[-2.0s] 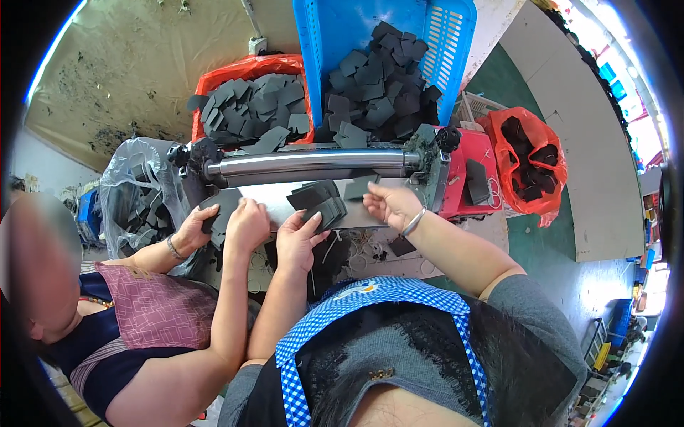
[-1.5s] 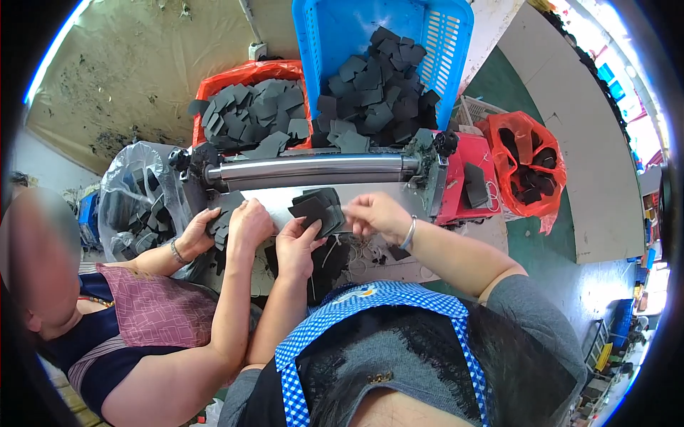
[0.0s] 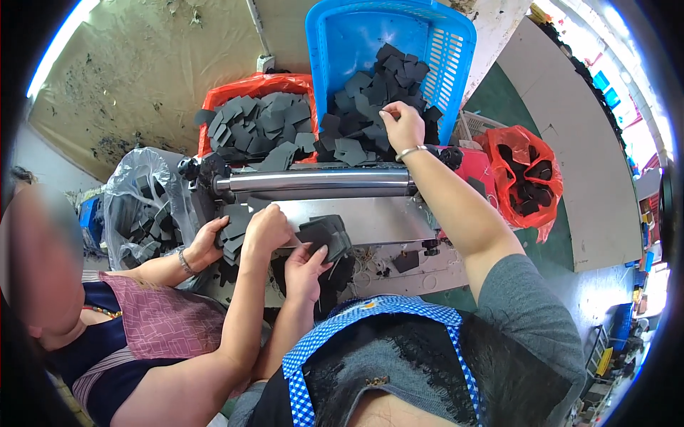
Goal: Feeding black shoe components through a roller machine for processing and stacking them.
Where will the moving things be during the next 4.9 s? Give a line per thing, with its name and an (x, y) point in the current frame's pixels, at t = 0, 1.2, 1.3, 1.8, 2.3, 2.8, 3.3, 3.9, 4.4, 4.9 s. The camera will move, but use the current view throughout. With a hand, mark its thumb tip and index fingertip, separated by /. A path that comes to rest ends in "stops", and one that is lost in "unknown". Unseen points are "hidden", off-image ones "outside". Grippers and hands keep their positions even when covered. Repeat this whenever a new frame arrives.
stack of black shoe pieces: (325, 236) (328, 223) (326, 225) (331, 225) (329, 223) (322, 224) hidden hidden hidden hidden
thick stack of black shoe pieces: (478, 189) (478, 189) (478, 189) (478, 189) (478, 189) (478, 189) (478, 189) (473, 200) (387, 242) (350, 252)
black shoe piece: hidden (352, 216) (367, 209) hidden hidden hidden hidden hidden hidden hidden
black shoe piece: hidden hidden hidden hidden hidden (344, 220) (362, 203) hidden hidden hidden
left hand: (322, 247)/(319, 242) (327, 235)/(324, 229) (326, 235)/(322, 230) (328, 234)/(325, 230) (325, 232)/(321, 228) (326, 231)/(327, 231) (335, 232)/(331, 234) (344, 242)/(341, 244) (378, 260)/(369, 237) (349, 258)/(356, 243)
right hand: (384, 114)/(388, 111) (366, 224)/(365, 232) (372, 213)/(370, 221) (359, 225)/(360, 231) (364, 213)/(362, 220) (360, 219)/(360, 227) (370, 199)/(367, 208) (464, 202)/(476, 200) (380, 239)/(385, 223) (361, 238)/(361, 238)

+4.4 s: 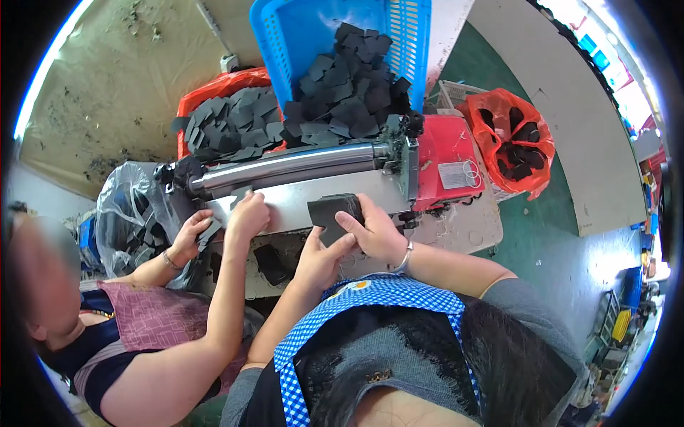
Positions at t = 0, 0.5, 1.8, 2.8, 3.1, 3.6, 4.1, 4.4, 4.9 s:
thick stack of black shoe pieces: (336, 215) (308, 227) (294, 215) (299, 210) (297, 212) (306, 211) (298, 212) (311, 210) (298, 213)
left hand: (346, 236)/(338, 215) (315, 237)/(324, 221) (299, 221)/(294, 215) (300, 219)/(301, 211) (299, 219)/(301, 212) (300, 220)/(299, 211) (302, 223)/(301, 213) (305, 222)/(304, 213) (299, 224)/(296, 216)
right hand: (344, 215)/(352, 198) (329, 216)/(331, 217) (341, 187)/(341, 197) (337, 187)/(337, 195) (335, 197)/(337, 206) (342, 190)/(344, 201) (343, 181)/(345, 193) (326, 209)/(331, 213) (333, 195)/(335, 203)

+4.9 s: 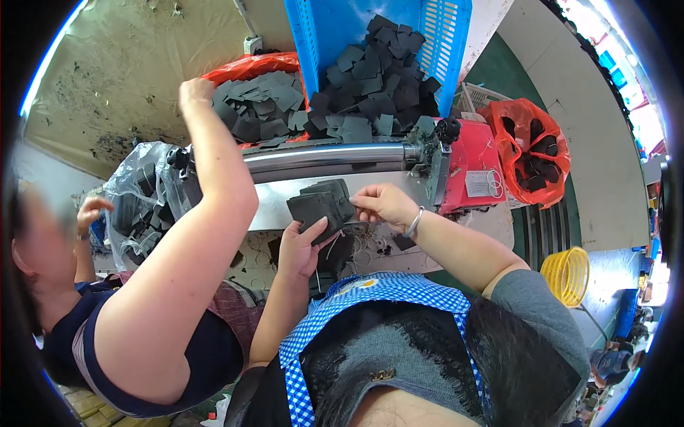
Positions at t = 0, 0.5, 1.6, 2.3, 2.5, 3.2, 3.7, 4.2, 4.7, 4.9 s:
right hand: (359, 193)/(360, 200) (360, 192)/(361, 199) (364, 185)/(368, 195) (348, 210)/(351, 212) (364, 190)/(365, 198) (366, 189)/(364, 195) (356, 191)/(356, 196) (366, 187)/(369, 194) (360, 197)/(365, 203) (353, 199)/(352, 204)

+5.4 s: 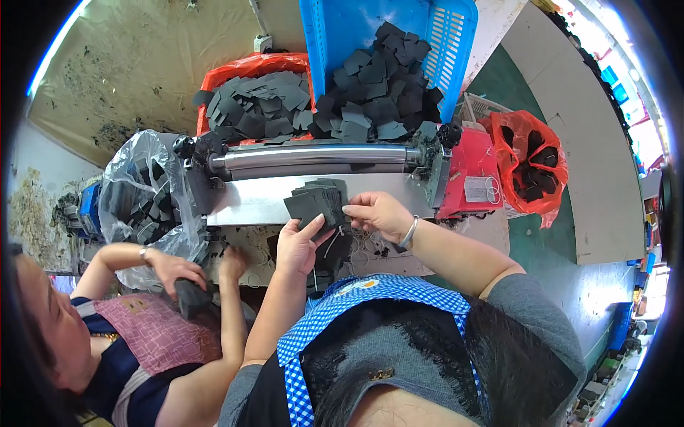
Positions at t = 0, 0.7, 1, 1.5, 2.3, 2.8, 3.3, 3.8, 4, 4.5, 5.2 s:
right hand: (348, 208)/(350, 210) (370, 185)/(368, 193) (349, 207)/(349, 210) (356, 201)/(354, 207) (373, 184)/(371, 189) (362, 200)/(363, 206) (360, 202)/(359, 209) (363, 204)/(361, 211) (378, 194)/(373, 198) (367, 187)/(367, 196) (350, 210)/(354, 216)

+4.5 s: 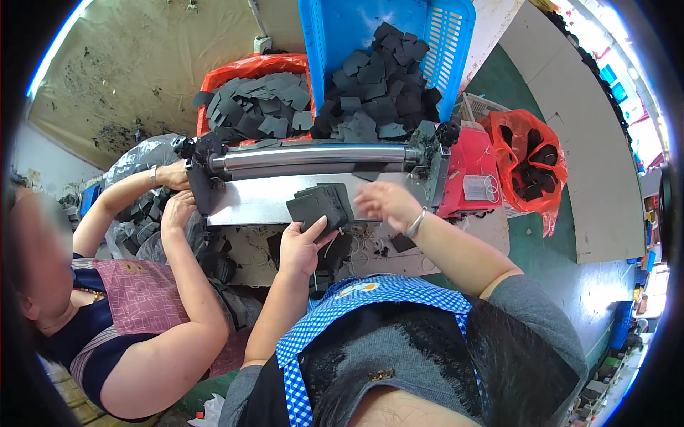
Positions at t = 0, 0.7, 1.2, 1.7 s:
right hand: (365, 187)/(365, 195) (349, 210)/(352, 215) stops

